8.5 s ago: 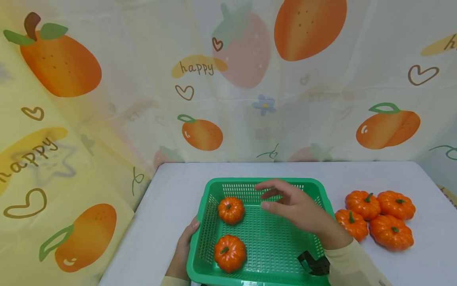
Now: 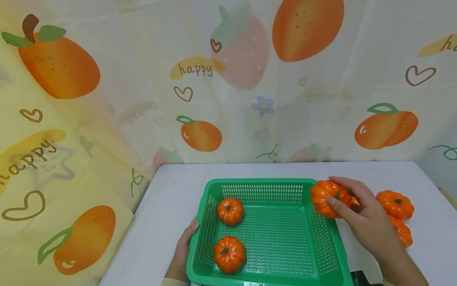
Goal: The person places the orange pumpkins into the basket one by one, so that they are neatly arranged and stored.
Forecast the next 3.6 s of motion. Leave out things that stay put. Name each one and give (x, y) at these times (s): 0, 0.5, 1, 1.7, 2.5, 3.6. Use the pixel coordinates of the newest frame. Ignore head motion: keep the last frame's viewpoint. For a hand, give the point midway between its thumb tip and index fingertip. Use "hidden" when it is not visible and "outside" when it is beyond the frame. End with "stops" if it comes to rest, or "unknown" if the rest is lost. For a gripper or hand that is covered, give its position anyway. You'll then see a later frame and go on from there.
small orange pumpkin: (331, 199) (329, 195) (317, 193) (298, 193) (279, 193) (257, 201)
left hand: (312, 152) (309, 156) (197, 211) stops
right hand: (324, 186) (323, 184) (310, 182) (290, 182) (270, 185) (246, 191)

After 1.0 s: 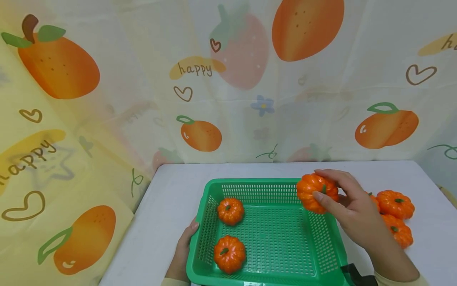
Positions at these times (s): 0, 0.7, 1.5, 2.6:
small orange pumpkin: (317, 193) (298, 193) (279, 193) (257, 200)
right hand: (310, 182) (290, 182) (270, 184) (246, 191)

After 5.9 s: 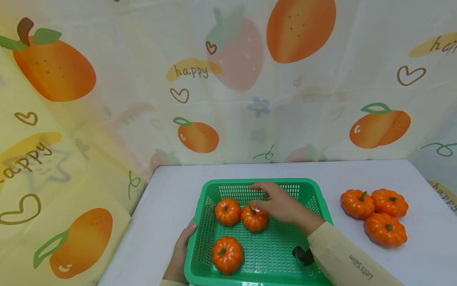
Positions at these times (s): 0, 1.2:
right hand: (246, 194) (286, 176)

